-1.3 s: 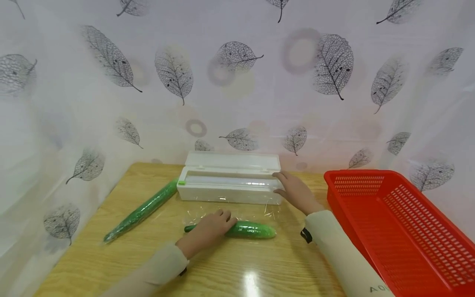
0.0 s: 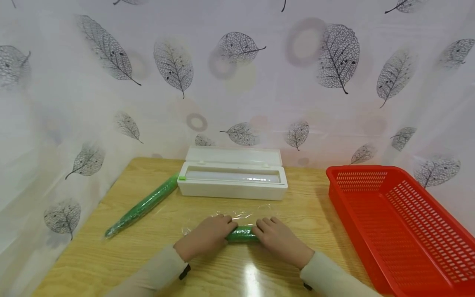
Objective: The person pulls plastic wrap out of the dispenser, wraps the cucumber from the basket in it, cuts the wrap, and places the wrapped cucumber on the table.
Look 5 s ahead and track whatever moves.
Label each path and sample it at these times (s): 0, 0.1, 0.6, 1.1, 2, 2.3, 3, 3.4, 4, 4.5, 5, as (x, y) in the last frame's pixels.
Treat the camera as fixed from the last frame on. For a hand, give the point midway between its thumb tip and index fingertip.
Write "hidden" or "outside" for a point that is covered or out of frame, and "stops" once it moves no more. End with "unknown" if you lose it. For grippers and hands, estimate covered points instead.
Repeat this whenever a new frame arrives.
green cucumber in clear plastic wrap: (233, 234) (233, 234) (233, 230) (233, 230) (234, 230) (234, 231) (234, 228) (234, 226) (235, 223) (235, 221) (235, 219)
left hand: (231, 236) (231, 235) (231, 231) (228, 227) (226, 231) (227, 232) (230, 227) (230, 225) (229, 222) stops
right hand: (256, 238) (256, 237) (256, 230) (256, 232) (258, 226) (258, 228) (257, 226) (256, 225) (257, 222) (257, 221) (257, 218)

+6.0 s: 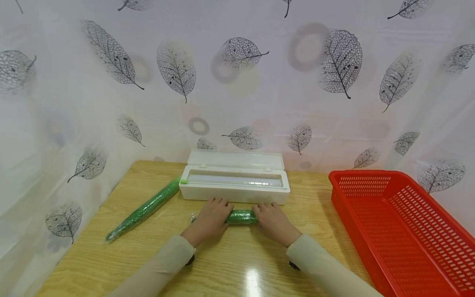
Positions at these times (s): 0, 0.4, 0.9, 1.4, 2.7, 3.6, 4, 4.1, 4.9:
green cucumber in clear plastic wrap: (237, 217) (236, 216) (238, 227) (239, 226) (239, 218) stops
left hand: (230, 217) (229, 218) (230, 228) (230, 226) (230, 215) (229, 219) (228, 217) (227, 217) (228, 220)
right hand: (257, 218) (257, 218) (261, 227) (261, 229) (262, 217) stops

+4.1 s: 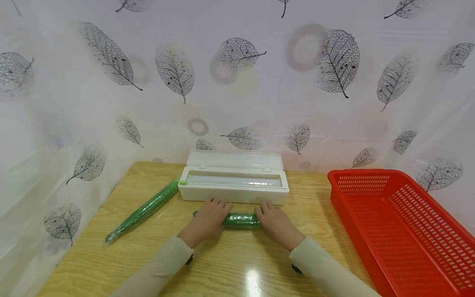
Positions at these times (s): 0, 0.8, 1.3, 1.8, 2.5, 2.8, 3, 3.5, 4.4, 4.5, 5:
left hand: (226, 218) (227, 221) (228, 217) (227, 224) (229, 226) stops
right hand: (261, 218) (260, 217) (258, 215) (260, 222) (275, 222) (275, 224) (275, 223) (279, 218) (276, 218) (278, 218) (278, 225)

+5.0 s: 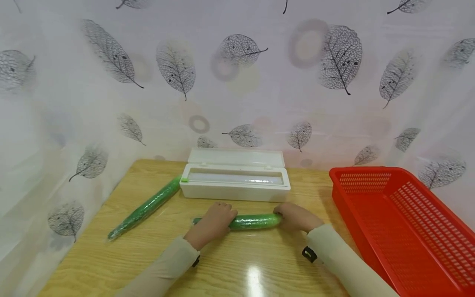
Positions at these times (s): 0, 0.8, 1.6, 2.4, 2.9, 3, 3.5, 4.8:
left hand: (231, 226) (230, 227) (229, 224) (201, 223) (205, 224) (206, 224) (207, 222) (227, 219)
right hand: (279, 223) (274, 224) (255, 222) (255, 220) (255, 221) (255, 220) (256, 218) (260, 215)

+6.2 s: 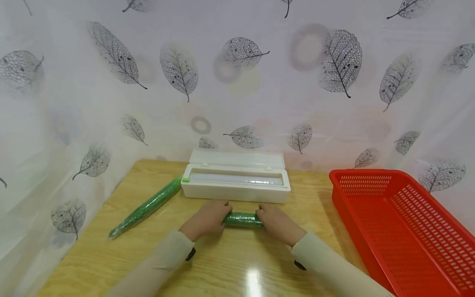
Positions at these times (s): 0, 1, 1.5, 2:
left hand: (225, 220) (211, 207) (211, 209) unknown
right hand: (260, 222) (264, 214) (267, 212) unknown

